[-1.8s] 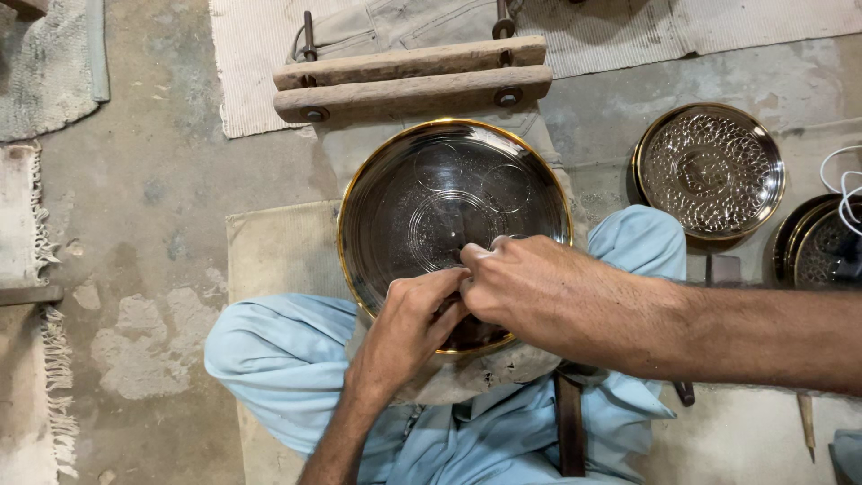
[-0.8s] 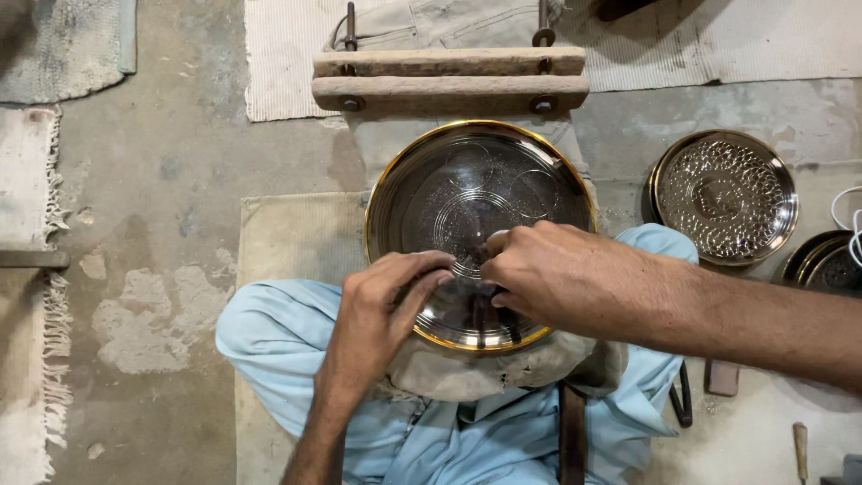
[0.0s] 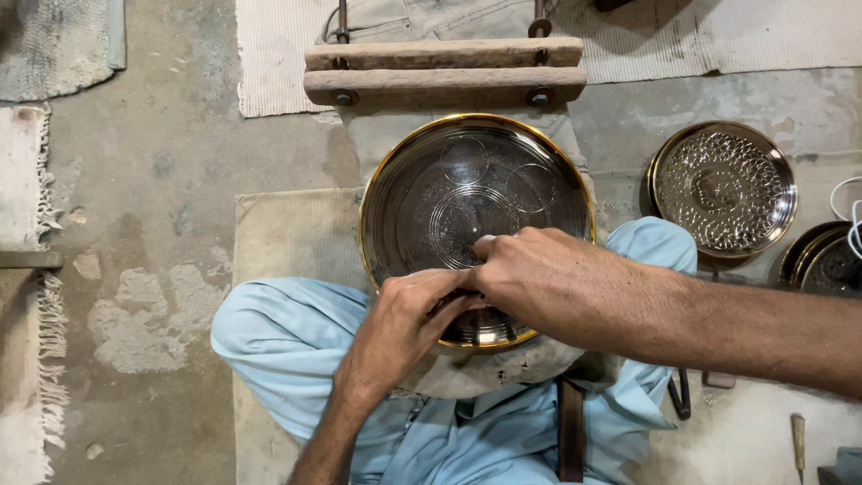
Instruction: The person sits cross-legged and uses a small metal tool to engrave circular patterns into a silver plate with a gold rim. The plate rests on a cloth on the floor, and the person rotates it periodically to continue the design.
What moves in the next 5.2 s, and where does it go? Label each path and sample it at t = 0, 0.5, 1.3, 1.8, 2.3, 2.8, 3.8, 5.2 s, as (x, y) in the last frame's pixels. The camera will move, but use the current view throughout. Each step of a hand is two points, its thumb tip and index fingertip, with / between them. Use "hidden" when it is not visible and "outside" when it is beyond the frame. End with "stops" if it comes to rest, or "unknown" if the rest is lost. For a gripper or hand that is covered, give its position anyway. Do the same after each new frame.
large silver plate with gold rim: (477, 232) (477, 232) (474, 230) (475, 230) (473, 230) (486, 218) (496, 215) (500, 214)
small metal divider tool: (474, 288) hidden hidden (479, 305) (506, 296) (517, 289) (546, 279) (533, 284)
left hand: (475, 304)/(476, 275) (467, 303)/(464, 293) (453, 301)/(465, 277) (371, 196)/(374, 193) (372, 239)/(370, 223) (383, 253)/(368, 227) (399, 271)/(426, 240) (399, 258)/(419, 224)
right hand: (502, 299)/(483, 284) (490, 296)/(476, 275) (485, 300)/(454, 283) (527, 311)/(516, 300) (539, 313)/(526, 294) (597, 323)/(534, 273) (576, 290)/(558, 269) (583, 318)/(588, 290)

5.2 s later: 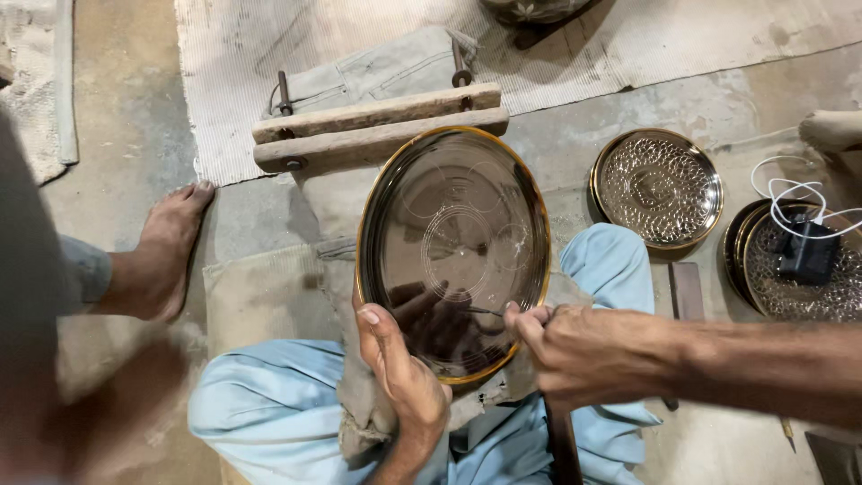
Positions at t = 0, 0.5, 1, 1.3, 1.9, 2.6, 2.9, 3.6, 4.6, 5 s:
large silver plate with gold rim: (454, 255) (447, 256) (446, 258) (453, 257) (434, 258) (437, 273) stops
small metal divider tool: (498, 314) (521, 292) (516, 296) (501, 319) (474, 318) (594, 233) (555, 262) (488, 284) hidden hidden
left hand: (366, 312)/(381, 276) (364, 314)/(365, 272) (363, 323)/(373, 278) (373, 334)/(365, 294) (361, 325)/(333, 291) (394, 362)/(387, 400) (405, 322)/(401, 301) (483, 302)/(484, 278) (478, 305)/(478, 287) (479, 307)/(478, 288)
right hand: (549, 338)/(549, 310) (533, 300)/(510, 284) (541, 315)/(502, 282) (504, 325)/(522, 333) (516, 313)/(490, 294) (586, 263)/(562, 216) (555, 275)/(521, 262) (525, 277)/(474, 276) (521, 295)/(478, 280) (516, 298)/(502, 286)

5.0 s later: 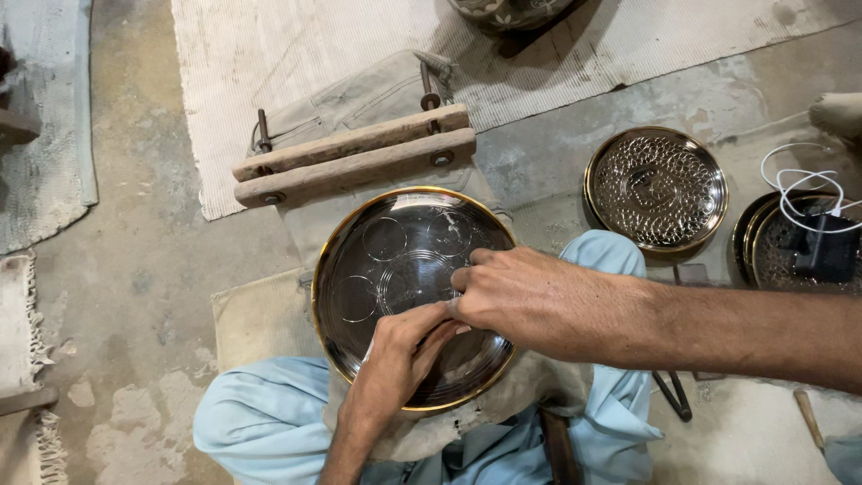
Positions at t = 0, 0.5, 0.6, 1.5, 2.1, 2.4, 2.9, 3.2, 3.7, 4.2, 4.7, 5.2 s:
left hand: (461, 330)/(463, 309) (459, 334)/(458, 316) (454, 338)/(455, 318) (436, 354)/(443, 334) (450, 356)/(455, 334) (446, 349)/(444, 331) (445, 324)/(449, 299) (450, 352)/(454, 326) (449, 353)/(451, 330) (449, 354)/(452, 331) (437, 356)/(439, 320) (441, 361)/(440, 329)
right hand: (494, 322)/(482, 309) (492, 326)/(469, 311) (489, 333)/(463, 317) (488, 359)/(484, 341) (482, 362)/(482, 359) (488, 345)/(482, 335) (504, 306)/(503, 308) (491, 321)/(467, 321) (490, 338)/(468, 332) (494, 337)/(475, 329) (496, 355)/(457, 335) (493, 358)/(472, 340)

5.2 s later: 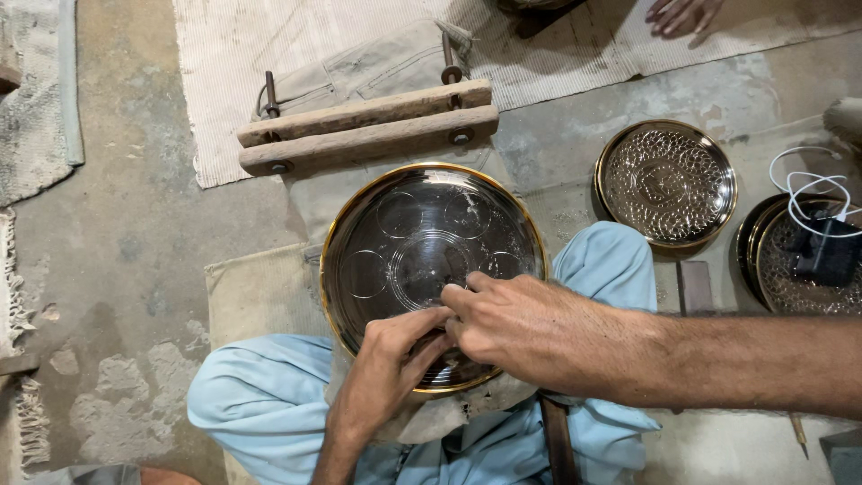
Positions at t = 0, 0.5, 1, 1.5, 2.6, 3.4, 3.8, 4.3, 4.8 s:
left hand: (449, 341)/(447, 309) (448, 345)/(449, 319) (442, 352)/(452, 334) (448, 350)/(460, 332) (450, 349)/(452, 330) (453, 353)/(450, 331) (458, 361)/(460, 322) (343, 260)/(354, 249) (333, 293)/(360, 261)
right hand: (505, 339)/(483, 320) (497, 352)/(472, 321) (494, 343)/(473, 324) (510, 373)/(476, 344) (491, 361)/(486, 345) (380, 456)/(336, 416) (449, 374)/(458, 326) (504, 348)/(509, 345) (507, 333)/(508, 339)

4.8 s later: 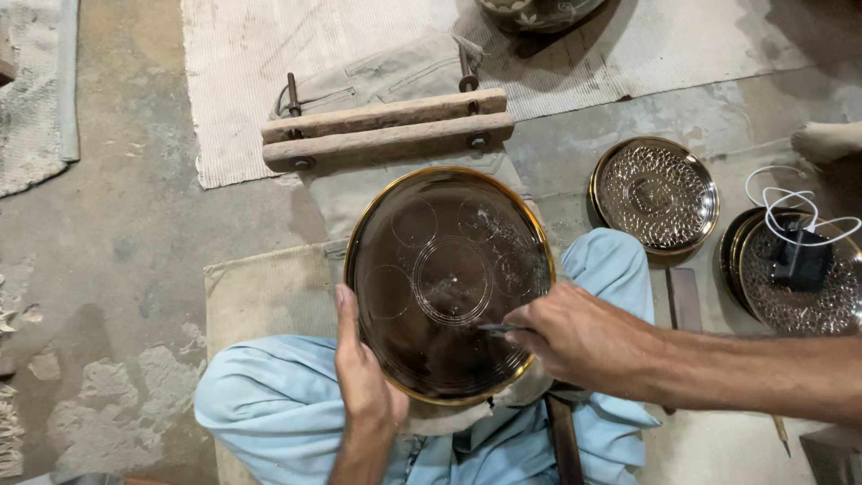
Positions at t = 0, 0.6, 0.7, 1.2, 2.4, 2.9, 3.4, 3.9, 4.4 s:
large silver plate with gold rim: (450, 284) (454, 294) (454, 295) (455, 292) (448, 293) (455, 297) (457, 292) (434, 293) (442, 309)
small metal divider tool: (504, 327) (512, 326) (511, 329) (510, 339) (497, 338) (498, 336) (499, 349) (480, 342) (616, 266)
left hand: (340, 296)/(362, 266) (356, 337)/(367, 290) (357, 339)/(370, 286) (357, 337)/(369, 288) (352, 354)/(342, 309) (351, 344)/(363, 287) (355, 342)/(365, 283) (332, 338)/(344, 303) (341, 335)/(353, 345)
right hand: (513, 336)/(512, 342) (519, 316)/(533, 339) (524, 327)/(533, 334) (579, 364)/(535, 344) (561, 335)/(501, 316) (548, 338)/(515, 314) (523, 352)/(538, 369) (519, 341)/(493, 317) (604, 300)/(566, 240)

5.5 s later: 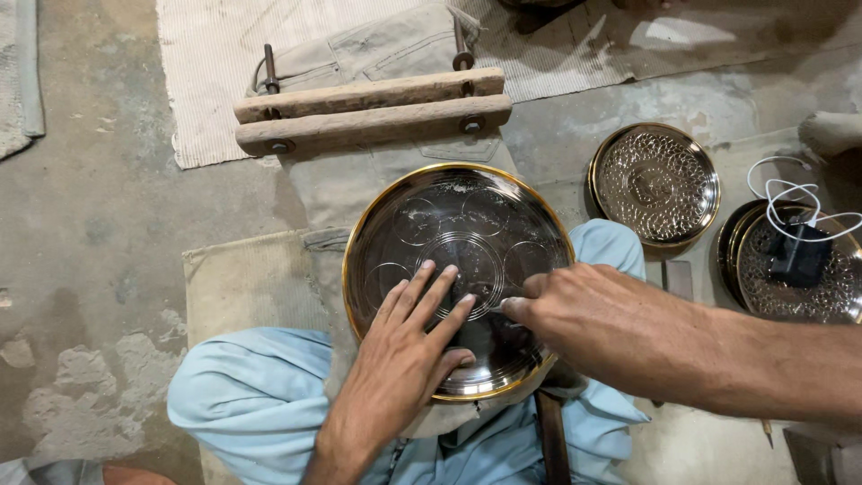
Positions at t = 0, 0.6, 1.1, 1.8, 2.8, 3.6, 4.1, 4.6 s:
left hand: (477, 359)/(471, 295) (472, 355)/(486, 309) (471, 353)/(488, 307) (469, 353)/(490, 307) (453, 333)/(467, 275) (419, 324)/(431, 268) (465, 337)/(472, 293) (477, 364)/(474, 340)
right hand: (566, 322)/(520, 299) (561, 319)/(513, 308) (548, 326)/(511, 311) (551, 333)/(511, 308) (553, 347)/(526, 329) (528, 365)/(547, 366) (546, 373)/(543, 365) (477, 340)/(439, 306)

